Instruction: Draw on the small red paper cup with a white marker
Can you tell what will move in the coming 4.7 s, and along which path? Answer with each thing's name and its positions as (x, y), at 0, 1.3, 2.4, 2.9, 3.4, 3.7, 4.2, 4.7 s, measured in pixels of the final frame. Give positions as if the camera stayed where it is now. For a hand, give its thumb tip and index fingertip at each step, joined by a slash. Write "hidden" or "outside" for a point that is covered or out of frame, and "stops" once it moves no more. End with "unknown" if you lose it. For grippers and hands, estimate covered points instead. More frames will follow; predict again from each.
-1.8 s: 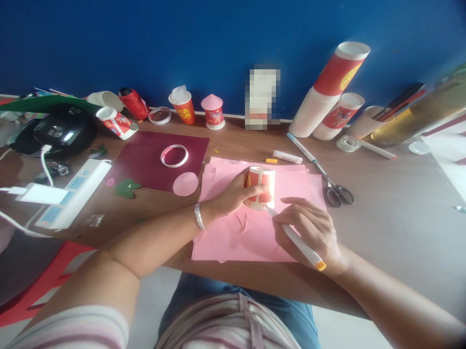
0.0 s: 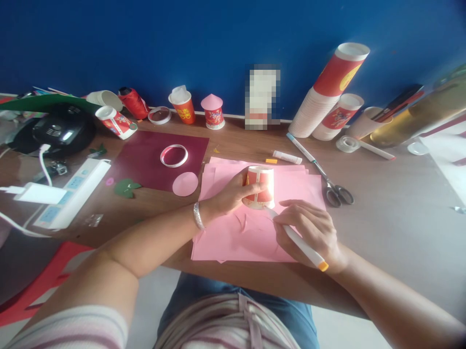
right hand: (281, 218)/(277, 229) (277, 221)/(274, 230) (276, 230)/(272, 242) (277, 227)/(274, 234) (279, 220)/(275, 227) stops

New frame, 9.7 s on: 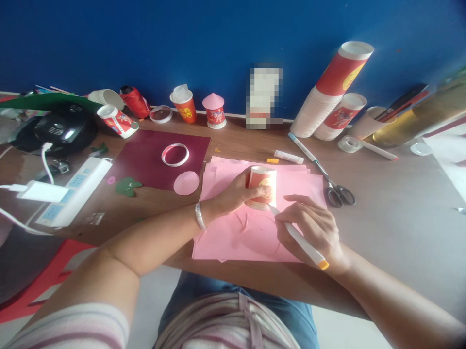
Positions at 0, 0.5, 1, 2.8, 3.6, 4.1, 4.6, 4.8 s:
white marker with orange end: (300, 238) (299, 240) (299, 240) (304, 243) (297, 244) (293, 244) (297, 248) (295, 249)
left hand: (274, 188)/(270, 174) (274, 188)/(270, 175) (274, 188)/(270, 174) (276, 188)/(270, 180) (276, 189)/(271, 176) (275, 190)/(272, 176) (271, 185)/(270, 171) (268, 181)/(269, 171)
right hand: (283, 217)/(280, 228) (282, 218)/(278, 228) (279, 218)/(277, 227) (286, 221)/(281, 232) (279, 222)/(275, 231) (277, 224)/(272, 231) (277, 229)/(273, 237) (275, 229)/(272, 239)

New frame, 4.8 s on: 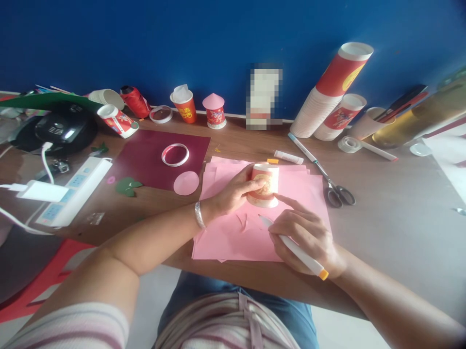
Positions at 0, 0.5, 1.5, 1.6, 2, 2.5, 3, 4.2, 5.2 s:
left hand: (268, 181)/(269, 171) (276, 188)/(269, 177) stops
right hand: (275, 229)/(272, 239) (280, 223)/(277, 229) stops

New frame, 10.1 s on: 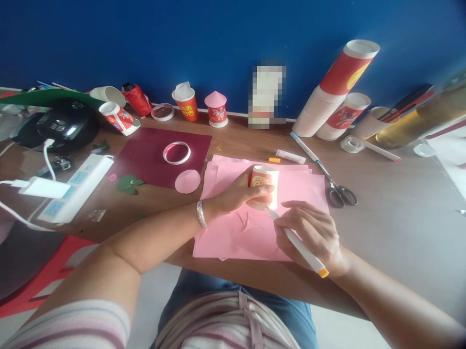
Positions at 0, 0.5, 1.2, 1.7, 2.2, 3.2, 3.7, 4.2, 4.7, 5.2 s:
white marker with orange end: (299, 244) (299, 245) (302, 242) (297, 245) (293, 244) (295, 247) (300, 250) (298, 247) (297, 245) (289, 251)
left hand: (277, 187)/(271, 175) (277, 187)/(272, 175) (277, 187)/(271, 178) (277, 187)/(272, 175) (277, 188)/(270, 176) (272, 179)/(274, 174) (271, 176)/(267, 174) (270, 176)/(265, 169) (266, 175)/(266, 167) (271, 179)/(266, 170)
right hand: (282, 221)/(278, 231) (282, 222)/(277, 233) (287, 220)/(282, 231) (279, 222)/(277, 231) (276, 221)/(272, 229) (276, 227)/(273, 237) (280, 228)/(276, 235) (280, 226)/(276, 228) (279, 225)/(276, 227) (270, 235)/(267, 237)

